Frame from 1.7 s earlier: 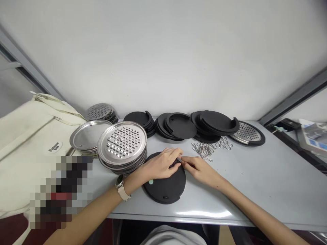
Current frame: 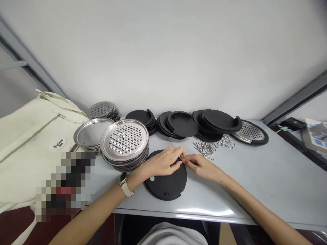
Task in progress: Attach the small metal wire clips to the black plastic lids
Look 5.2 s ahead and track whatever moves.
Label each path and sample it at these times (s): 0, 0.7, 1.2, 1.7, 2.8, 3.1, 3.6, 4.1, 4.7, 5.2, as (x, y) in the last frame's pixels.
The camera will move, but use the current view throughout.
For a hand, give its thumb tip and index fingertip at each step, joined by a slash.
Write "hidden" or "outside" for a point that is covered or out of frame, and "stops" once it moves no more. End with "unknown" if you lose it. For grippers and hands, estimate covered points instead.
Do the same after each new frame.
right hand: (183, 160)/(193, 168) (183, 161)/(191, 168) (184, 161)/(190, 169) (184, 162)/(190, 170) (185, 161)/(187, 166) (184, 161)/(187, 167) (185, 162)/(191, 169) (188, 154)/(189, 161) (184, 160)/(186, 163) (185, 162)/(189, 166)

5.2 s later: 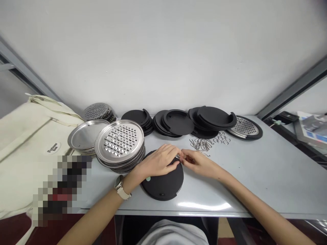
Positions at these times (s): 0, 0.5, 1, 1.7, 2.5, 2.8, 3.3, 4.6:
left hand: (178, 162)/(181, 158) (178, 162)/(179, 161) (175, 153)/(175, 155) (175, 151)/(177, 155) (175, 152)/(176, 156) (175, 151)/(176, 156) (175, 152)/(176, 156) (176, 162)/(184, 156)

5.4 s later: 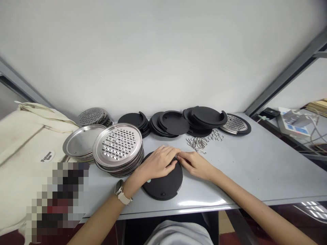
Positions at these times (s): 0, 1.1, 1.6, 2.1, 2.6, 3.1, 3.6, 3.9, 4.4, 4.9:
right hand: (179, 158)/(179, 163) (179, 160)/(180, 167) (179, 160)/(180, 168) (179, 160)/(181, 169) (180, 159)/(186, 168) (179, 159)/(181, 166) (179, 160)/(178, 165) (179, 160)/(178, 165) (179, 160)/(175, 162) (179, 160)/(177, 164)

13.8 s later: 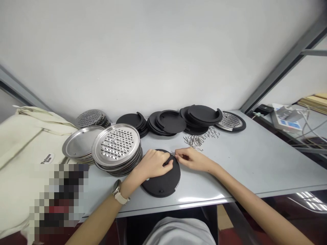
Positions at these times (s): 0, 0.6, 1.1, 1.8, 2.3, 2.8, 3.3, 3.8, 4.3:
left hand: (171, 160)/(165, 163) (171, 160)/(178, 149) (171, 160)/(178, 151) (171, 160)/(179, 152) (171, 161)/(179, 151) (171, 160)/(178, 154) stops

